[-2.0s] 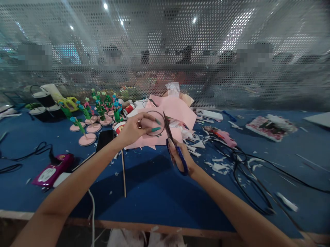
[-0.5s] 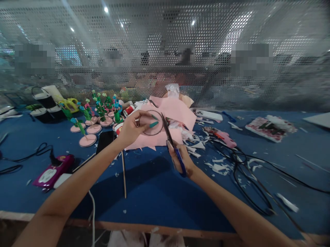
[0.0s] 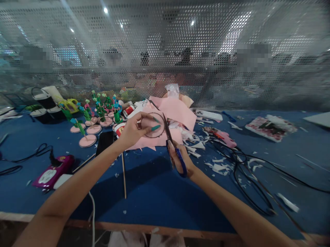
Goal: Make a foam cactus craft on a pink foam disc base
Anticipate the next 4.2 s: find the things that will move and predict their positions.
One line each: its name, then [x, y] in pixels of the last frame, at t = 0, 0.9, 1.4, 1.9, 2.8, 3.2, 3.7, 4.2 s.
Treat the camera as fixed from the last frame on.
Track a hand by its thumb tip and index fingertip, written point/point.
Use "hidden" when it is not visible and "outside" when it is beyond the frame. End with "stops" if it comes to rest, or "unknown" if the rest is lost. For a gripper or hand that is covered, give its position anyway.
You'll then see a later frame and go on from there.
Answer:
left hand: [157, 127]/[152, 119] [156, 129]/[152, 121] [155, 131]/[153, 122] [154, 127]/[149, 114] [153, 126]/[149, 113] [153, 127]/[150, 115] [150, 120]/[140, 114] [153, 123]/[146, 119]

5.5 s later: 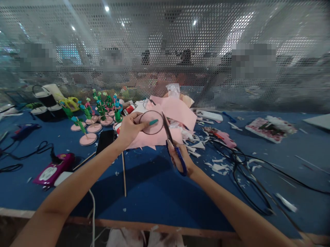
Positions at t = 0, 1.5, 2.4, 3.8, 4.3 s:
left hand: [153, 123]/[148, 118] [154, 122]/[144, 114] [151, 121]/[142, 111] [153, 120]/[141, 110] [152, 119]/[144, 113]

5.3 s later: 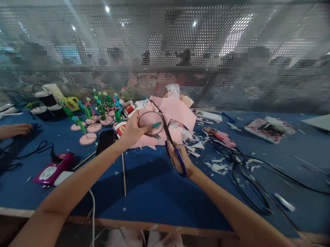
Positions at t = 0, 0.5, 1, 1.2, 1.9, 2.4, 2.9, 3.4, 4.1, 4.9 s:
pink foam disc with dark rim: [150, 123] [150, 121] [150, 122] [150, 123] [149, 121] [150, 122] [150, 121] [149, 121] [150, 119] [147, 116]
curved pink foam offcut: hidden hidden hidden hidden [159, 135] [160, 136] [160, 136] [160, 160] stops
left hand: [157, 124]/[149, 115] [157, 122]/[147, 113] [157, 123]/[147, 114] [157, 124]/[147, 115] [155, 121]/[144, 113] [156, 122]/[145, 113] [155, 120]/[144, 113] [154, 121]/[144, 112] [155, 120]/[148, 119] [152, 118]/[145, 113]
right hand: [165, 144]/[168, 152] [164, 144]/[168, 152] [164, 145]/[167, 153] [164, 146]/[166, 152] [163, 146]/[168, 153] [165, 144]/[168, 152] [162, 146]/[167, 152] [165, 143]/[169, 151] [169, 147]/[165, 153] [176, 141]/[169, 151]

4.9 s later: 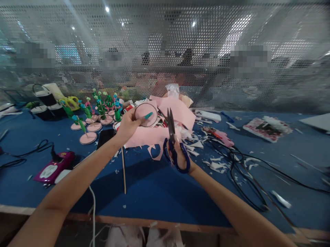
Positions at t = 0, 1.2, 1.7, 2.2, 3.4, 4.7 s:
pink foam disc with dark rim: [146, 115] [152, 119] stops
left hand: [152, 116]/[145, 112] [157, 122]/[148, 120] [157, 122]/[147, 119] [155, 120]/[147, 116] [156, 119]/[147, 116] [155, 122]/[147, 116]
right hand: [175, 139]/[168, 149] [168, 143]/[165, 151] stops

